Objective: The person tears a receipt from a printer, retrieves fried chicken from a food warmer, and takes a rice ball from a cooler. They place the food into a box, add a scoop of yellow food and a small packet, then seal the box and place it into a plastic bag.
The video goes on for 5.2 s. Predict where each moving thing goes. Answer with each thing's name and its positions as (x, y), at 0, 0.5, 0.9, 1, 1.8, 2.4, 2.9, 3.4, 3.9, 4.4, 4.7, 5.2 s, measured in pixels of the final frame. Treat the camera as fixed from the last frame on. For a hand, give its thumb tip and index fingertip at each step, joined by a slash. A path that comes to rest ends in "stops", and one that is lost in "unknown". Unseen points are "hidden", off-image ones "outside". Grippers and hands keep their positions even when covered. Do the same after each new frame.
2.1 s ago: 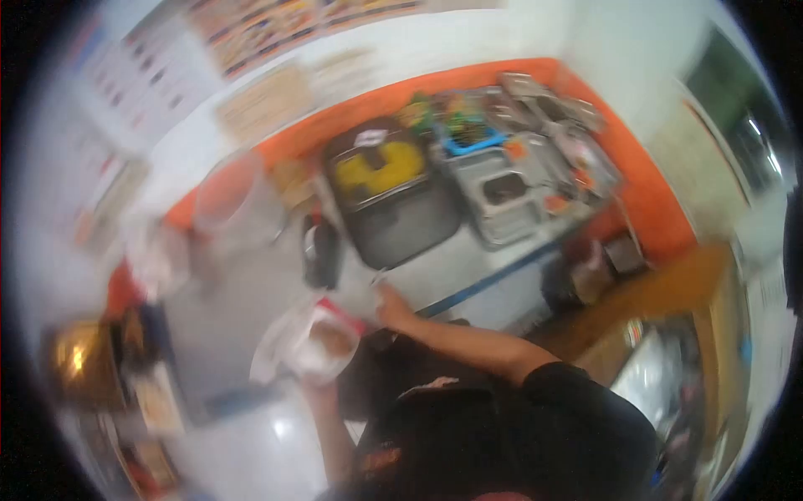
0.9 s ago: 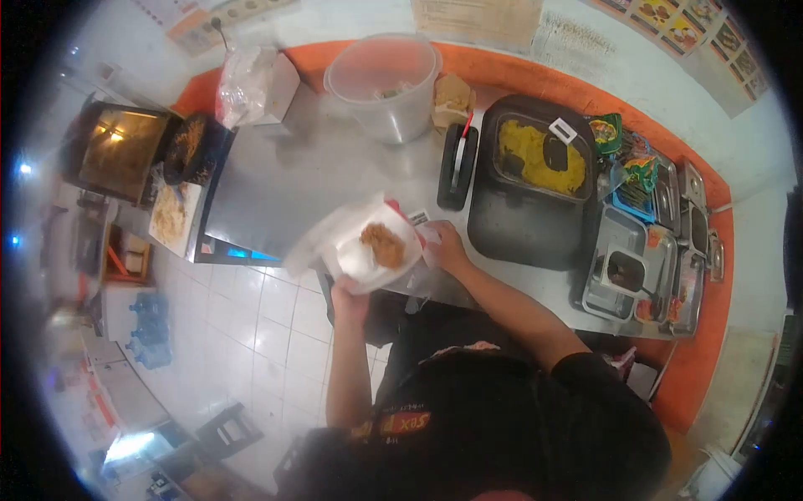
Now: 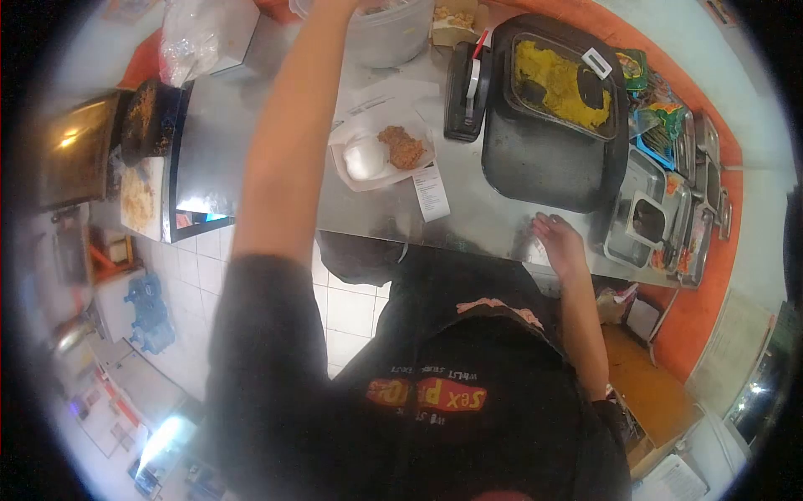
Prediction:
black mesh food cover: (556, 115) (556, 115) (556, 115) (556, 115) (563, 92) (615, 40) (624, 12) stops
small clear packet of green sauce: hidden hidden hidden hidden (331, 139) (381, 150) stops
black serving spatula: (590, 86) (590, 86) (590, 86) (590, 86) (590, 86) (590, 86) (536, 92) (543, 78) (539, 74) (535, 70) (533, 67) (546, 77)
left hand: outside outside outside outside (355, 131)/(352, 119) (486, 136)/(489, 108) outside/(630, 1) outside outside outside outside outside
right hand: (551, 223)/(547, 215) (554, 211)/(550, 207) (552, 193)/(552, 186) (552, 189)/(553, 182) (571, 185)/(581, 177) (674, 115)/(662, 99) (548, 107)/(550, 108) (557, 86)/(555, 86) (529, 66)/(532, 62) (509, 65)/(515, 66) (530, 75)/(530, 80) (556, 84)/(560, 88)

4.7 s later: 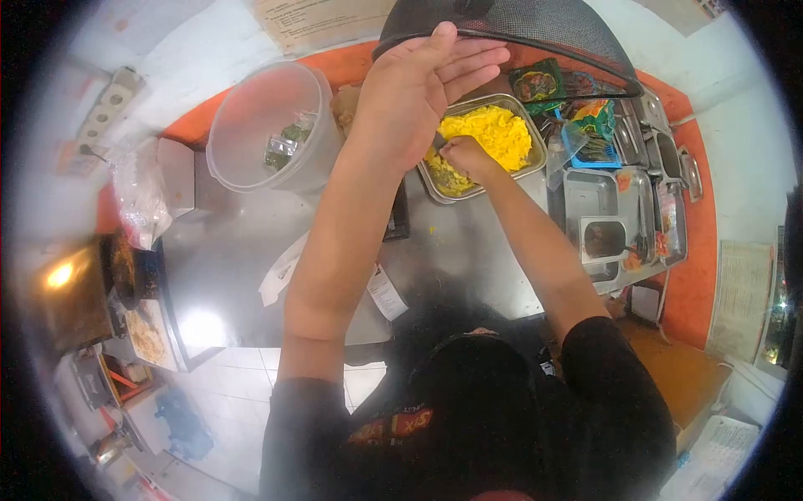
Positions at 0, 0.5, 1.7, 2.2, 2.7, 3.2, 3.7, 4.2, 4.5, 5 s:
black mesh food cover: (507, 38) (506, 38) (497, 85) (501, 161) (483, 164) stops
black serving spatula: (439, 143) (452, 151) (355, 242) (451, 194) hidden hidden hidden hidden hidden hidden
small clear plastic sauce cup: hidden hidden hidden hidden hidden hidden hidden (681, 225) (705, 235) (706, 240)
left hand: (442, 24)/(481, 35) (440, 22)/(478, 37) (469, 112)/(504, 122) (470, 265)/(473, 268) (451, 275)/(455, 269) (493, 303)/(494, 296) (625, 253)/(623, 247) (688, 230)/(686, 229) (703, 230)/(698, 230) (704, 239)/(701, 236)
right hand: (440, 151)/(442, 155) (466, 151)/(471, 154) (384, 251)/(385, 240) (502, 218)/(502, 204) (531, 284)/(542, 259) (607, 319)/(598, 308) (676, 231)/(676, 229) (681, 222)/(679, 221) (709, 240)/(706, 235) (710, 249)/(709, 245)

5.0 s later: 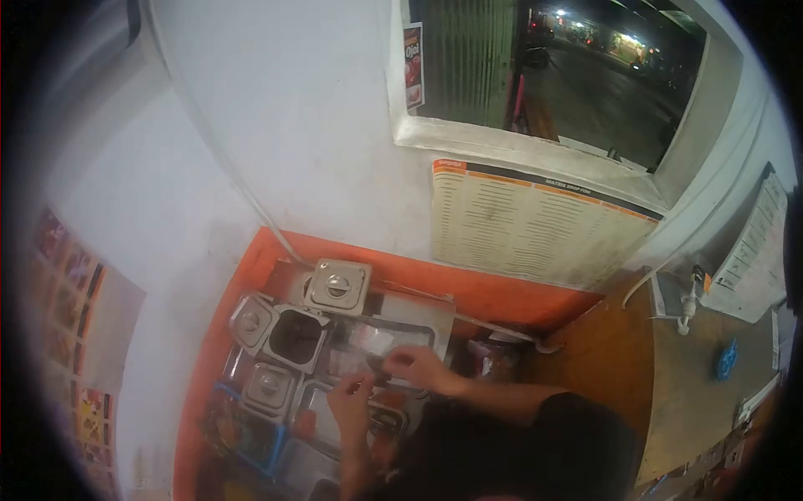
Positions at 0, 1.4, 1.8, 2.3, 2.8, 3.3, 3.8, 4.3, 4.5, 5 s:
small clear plastic sauce cup: (375, 371) (360, 370) (344, 367) (353, 379) (300, 409) (296, 412) (294, 416) (293, 415) (294, 424) (289, 433)
left hand: (370, 378)/(368, 376) (358, 377)/(357, 378) (347, 380)/(338, 372) (364, 393)/(343, 369) (315, 405)/(279, 388) (311, 410)/(277, 394) (309, 413)/(276, 398) (309, 413)/(275, 399) (308, 420)/(275, 406) (308, 438)/(269, 424)
right hand: (390, 365)/(390, 359) (363, 374)/(370, 366) (354, 368)/(360, 362) (363, 365)/(361, 362) (314, 333)/(322, 322) (300, 333)/(298, 329) (299, 335)/(296, 333) (298, 345)/(298, 344) stops

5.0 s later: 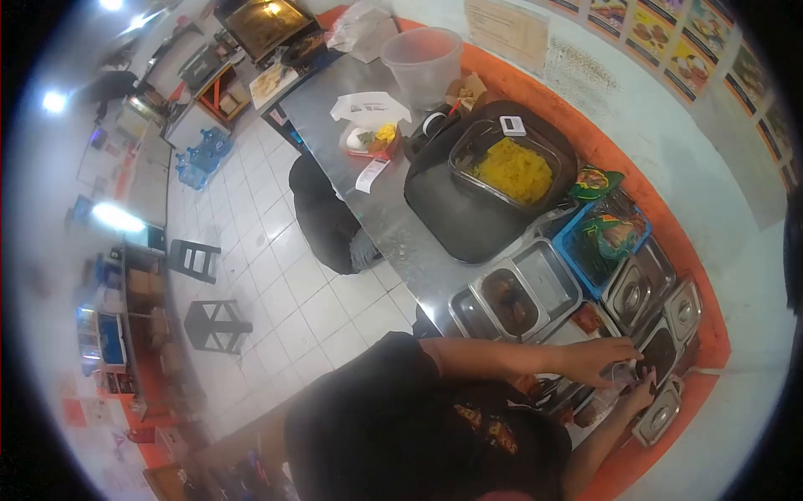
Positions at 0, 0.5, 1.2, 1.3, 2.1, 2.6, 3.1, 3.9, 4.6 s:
small clear plastic sauce cup: (621, 372) (618, 360) (621, 367) (627, 365) (661, 365) (674, 369) (677, 368) (684, 368) (661, 401)
dark sauce spoon: hidden hidden (654, 368) (651, 366) (657, 384) (680, 392) (690, 396) (661, 400) hidden
left hand: (607, 389)/(639, 354) (608, 379)/(636, 344) (617, 384)/(647, 358) (621, 382)/(652, 356) (654, 378)/(679, 351) (666, 381)/(693, 354) (671, 381)/(696, 353) (676, 380)/(701, 352) (668, 390)/(693, 363)
right hand: (653, 372)/(653, 366) (651, 376)/(652, 373) (648, 376)/(650, 373) (648, 372)/(650, 368) (649, 418)/(651, 408) (665, 438)/(668, 427) (669, 435)/(673, 427) (654, 418)/(657, 409) (668, 411)/(670, 408)

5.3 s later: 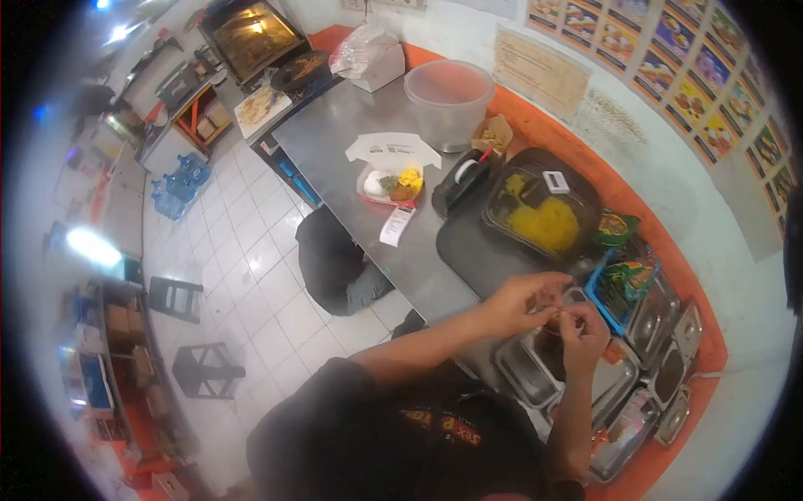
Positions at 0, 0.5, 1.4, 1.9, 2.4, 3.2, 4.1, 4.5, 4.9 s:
white and red takeaway box: (391, 178) (391, 178) (390, 180) (390, 183) (388, 182) (397, 183) (401, 185) (406, 186) (407, 188)
small clear plastic sauce cup: (557, 317) (384, 167) hidden hidden hidden hidden hidden hidden hidden
left hand: (552, 312)/(568, 285) (375, 179)/(374, 154) (366, 175)/(364, 171) (360, 175)/(361, 169) (359, 190)/(366, 165) (383, 196)/(397, 169) stops
right hand: (565, 315)/(568, 313) (402, 176)/(405, 168) (416, 186)/(419, 186) (412, 194)/(419, 190) (393, 202)/(411, 177) (409, 199)/(410, 190) (441, 213)/(442, 215) (396, 192)/(405, 196) (396, 197)/(407, 198)

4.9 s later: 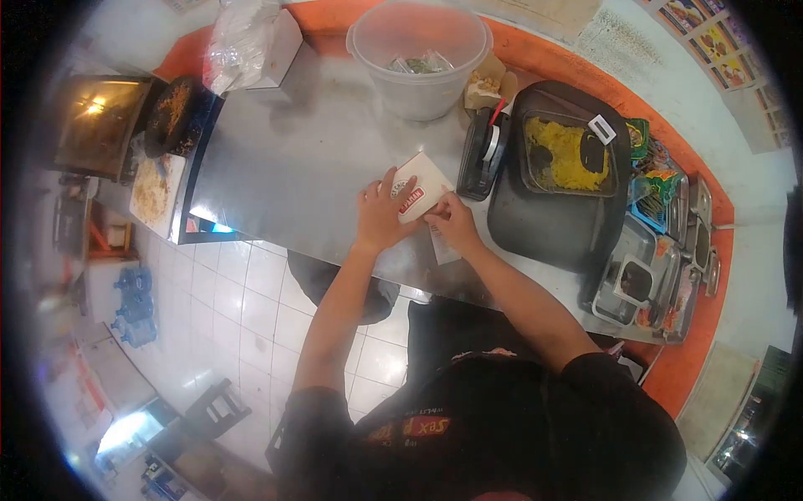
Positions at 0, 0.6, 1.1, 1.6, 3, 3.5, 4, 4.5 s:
white and red takeaway box: (418, 189) (418, 189) (419, 188) (526, 313) (500, 491) stops
paper receipt: (444, 247) (444, 247) (477, 245) (549, 366) (474, 491) stops
clear plastic bag: hidden hidden hidden hidden (555, 475) outside outside outside
left hand: (415, 221)/(416, 180) (419, 218)/(416, 181) (427, 218)/(417, 175) (522, 348)/(556, 318) (545, 479)/(549, 477) outside outside outside
right hand: (425, 215)/(438, 208) (437, 213)/(452, 208) (480, 246)/(490, 231) (566, 363)/(562, 354) outside outside outside outside

